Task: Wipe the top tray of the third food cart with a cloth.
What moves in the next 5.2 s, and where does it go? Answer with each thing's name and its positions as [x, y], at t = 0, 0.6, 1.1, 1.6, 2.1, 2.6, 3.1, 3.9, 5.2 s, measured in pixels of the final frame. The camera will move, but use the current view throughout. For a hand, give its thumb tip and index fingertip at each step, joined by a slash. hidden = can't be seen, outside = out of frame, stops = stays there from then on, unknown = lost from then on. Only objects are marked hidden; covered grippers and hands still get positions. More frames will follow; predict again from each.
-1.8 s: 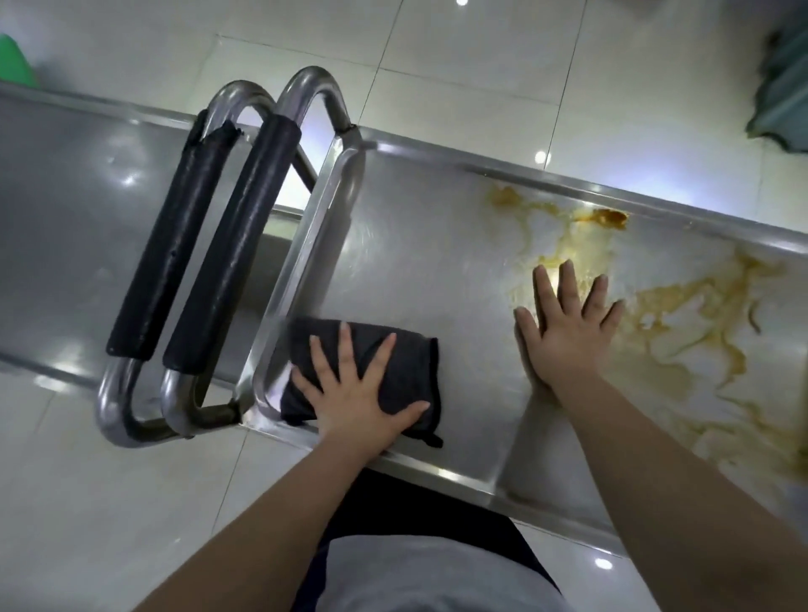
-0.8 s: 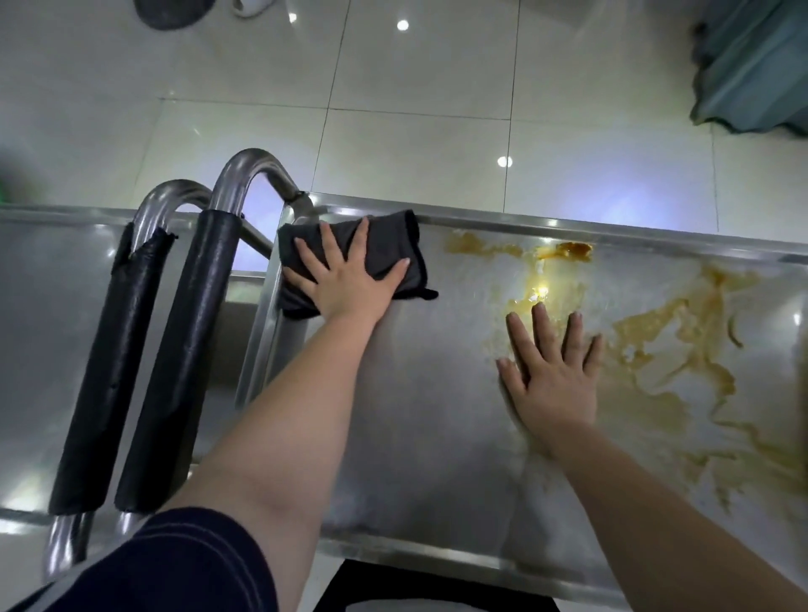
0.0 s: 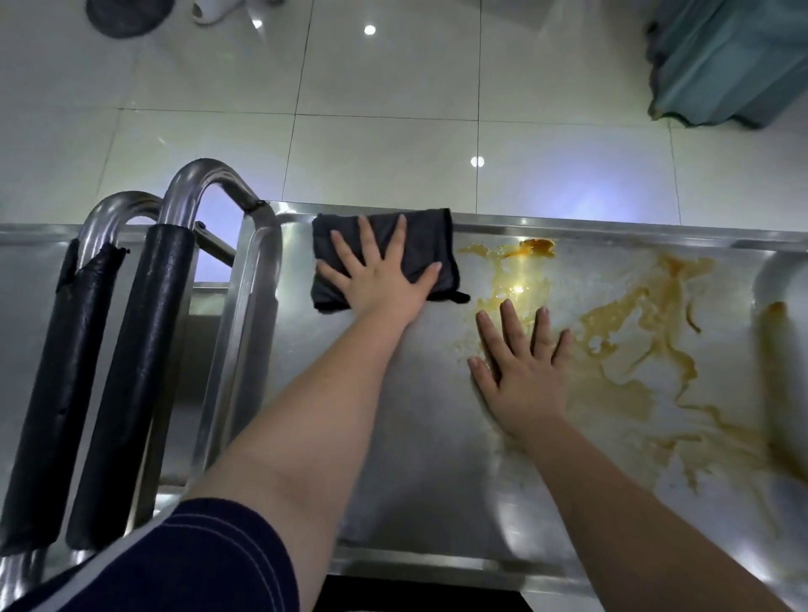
dark gray folded cloth: [384, 259] [447, 269] [475, 267] [492, 342] [502, 266] [461, 476] [467, 453] [435, 501] [441, 507]
left hand: [438, 262]/[397, 221] [366, 261]/[360, 223] [383, 266]/[378, 230] [388, 261]/[383, 225] [391, 258]/[385, 221] [390, 260]/[386, 223] [385, 359]/[390, 318] [384, 358]/[386, 318] [377, 371]/[379, 330]
right hand: [476, 357]/[488, 312] [390, 264]/[402, 222] [424, 257]/[438, 219] [441, 340]/[454, 298] [454, 249]/[472, 213] [402, 484]/[414, 429] [414, 445]/[430, 394] [372, 509]/[385, 454] [402, 466]/[409, 427]

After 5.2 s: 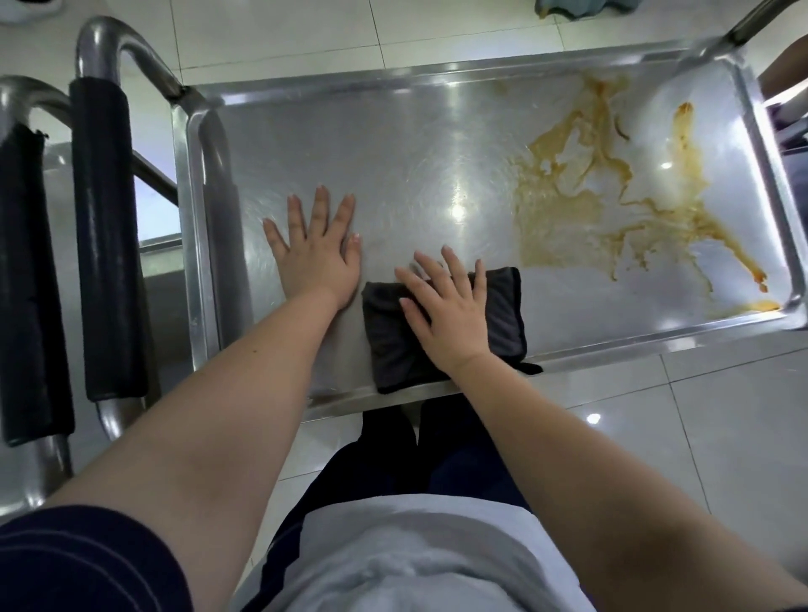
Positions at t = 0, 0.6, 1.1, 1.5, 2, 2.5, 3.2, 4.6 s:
dark gray folded cloth: [444, 328] [410, 355] [452, 333] [436, 325] [502, 300] [486, 272] [486, 213] [554, 111]
left hand: [352, 233]/[344, 196] [352, 234]/[343, 197] [352, 236]/[343, 199] [367, 205]/[362, 162] [403, 192]/[386, 157] [399, 188]/[386, 152] [389, 184]/[377, 145] [406, 185]/[368, 144]
right hand: [400, 301]/[397, 273] [373, 377]/[372, 322] [413, 355]/[408, 301] [377, 339]/[384, 287] [465, 313]/[458, 269] [437, 293]/[433, 245] [443, 224]/[442, 180] [520, 114]/[525, 79]

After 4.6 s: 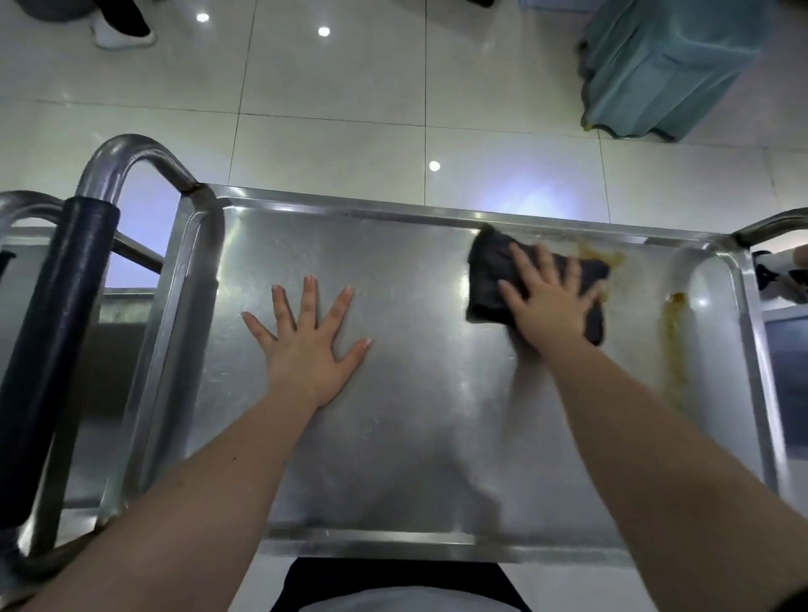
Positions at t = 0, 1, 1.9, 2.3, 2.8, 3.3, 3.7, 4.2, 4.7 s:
dark gray folded cloth: [535, 286] [454, 261] [507, 412] [412, 473] [531, 512] [544, 526] [567, 524] [574, 505] [656, 502]
left hand: [365, 335]/[339, 286] [364, 333]/[338, 285] [353, 341]/[334, 297] [349, 348]/[328, 301] [349, 352]/[327, 303] [352, 356]/[331, 306] [424, 381]/[416, 338] [494, 394]/[486, 351] [530, 374]/[521, 331]
right hand: [501, 283]/[515, 247] [410, 259]/[421, 223] [475, 406]/[489, 365] [362, 484]/[375, 430] [483, 494]/[503, 452] [501, 524]/[516, 474] [520, 521]/[532, 468] [529, 492]/[535, 444] [607, 486]/[624, 439]

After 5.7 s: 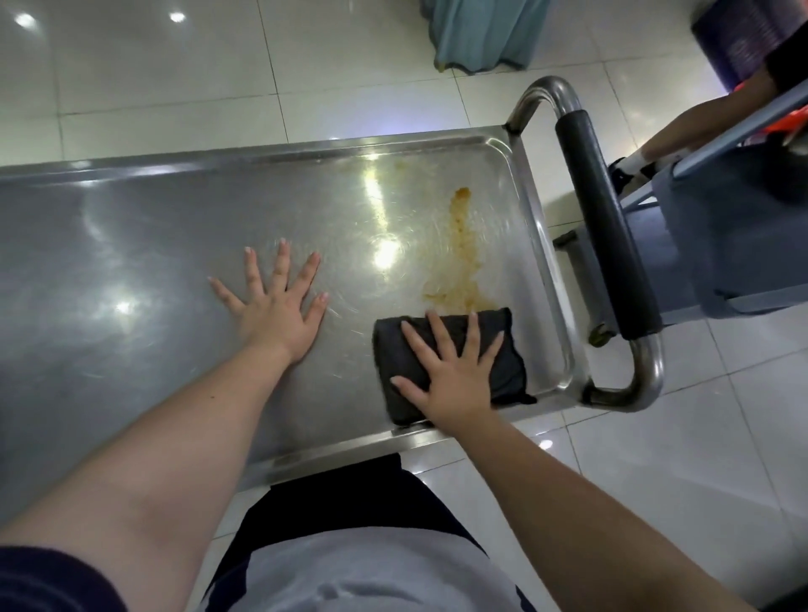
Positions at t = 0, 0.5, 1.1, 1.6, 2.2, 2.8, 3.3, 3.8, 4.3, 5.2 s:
dark gray folded cloth: [449, 363] [501, 308] [479, 263] [399, 234] [406, 359] [348, 192] [377, 331] [349, 197] [360, 185] [479, 170]
left hand: [323, 290]/[309, 252] [322, 290]/[310, 250] [318, 286]/[308, 248] [312, 285]/[287, 245] [285, 260]/[269, 220] [266, 235]/[249, 199] [263, 238]/[245, 200] [270, 238]/[251, 200] [270, 243]/[253, 203] [312, 232]/[290, 194]
right hand: [395, 374]/[409, 323] [453, 303]/[469, 264] [429, 260]/[444, 226] [350, 232]/[360, 197] [357, 374]/[362, 331] [299, 193]/[310, 159] [328, 351]/[336, 310] [306, 206]/[315, 170] [303, 198]/[312, 160] [434, 177]/[446, 144]

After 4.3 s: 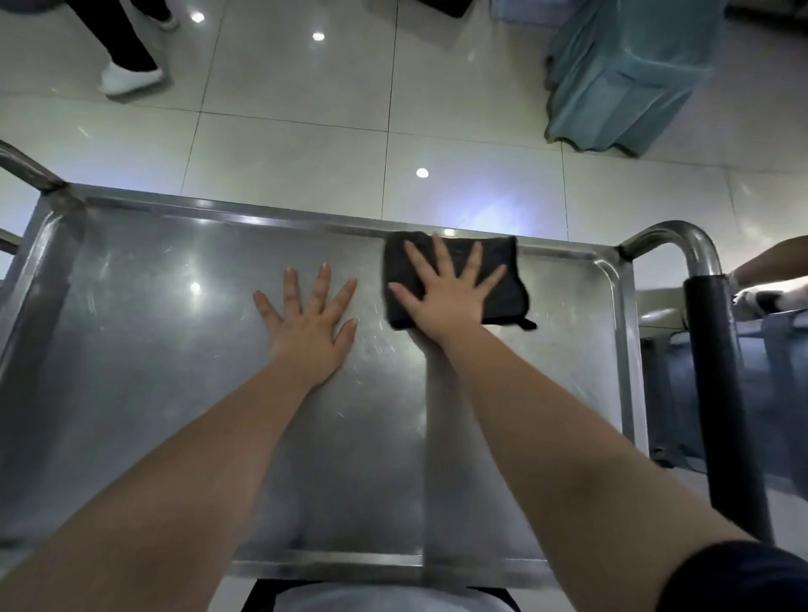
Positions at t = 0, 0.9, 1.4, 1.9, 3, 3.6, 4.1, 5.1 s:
dark gray folded cloth: [454, 280] [582, 294] [584, 328] [570, 360] [576, 384] [527, 399] [386, 445] [590, 506]
left hand: [351, 316]/[347, 274] [394, 316]/[384, 274] [388, 316]/[380, 275] [387, 315]/[381, 275] [350, 317]/[344, 277] [348, 316]/[344, 278] [342, 317]/[339, 279] [369, 345]/[375, 301]
right hand: [395, 281]/[414, 242] [532, 288]/[552, 256] [548, 328]/[566, 295] [531, 365]/[550, 330] [526, 355]/[549, 327] [480, 387]/[503, 349] [330, 467]/[345, 403] [534, 484]/[565, 438]

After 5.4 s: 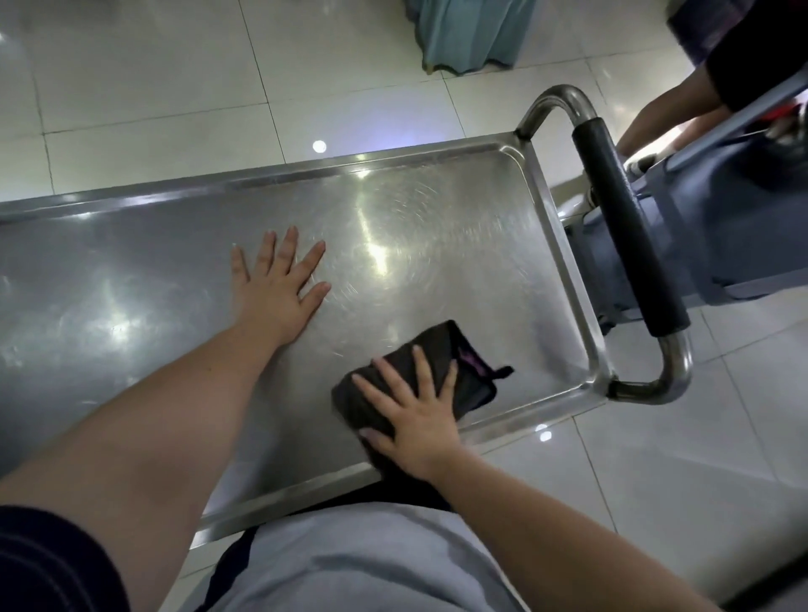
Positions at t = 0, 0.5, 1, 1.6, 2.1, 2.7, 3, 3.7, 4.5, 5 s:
dark gray folded cloth: [413, 392] [549, 368] [306, 419] [307, 416] [252, 235] [271, 426] [275, 425] [61, 410] [166, 413] [206, 425]
left hand: [323, 279]/[315, 239] [326, 280]/[317, 240] [303, 274]/[307, 246] [358, 424]/[335, 371] [295, 226]/[278, 180] [319, 438]/[307, 385] [327, 416]/[289, 373] [124, 393]/[84, 340] [230, 401]/[188, 350] [161, 417]/[139, 389]
right hand: [360, 429]/[359, 373] [500, 367]/[516, 326] [252, 458]/[231, 405] [348, 257]/[341, 222] [352, 256]/[346, 223] [349, 258]/[342, 226] [244, 285]/[229, 254] [214, 335]/[196, 292] [220, 319]/[198, 280] [214, 391]/[214, 358]

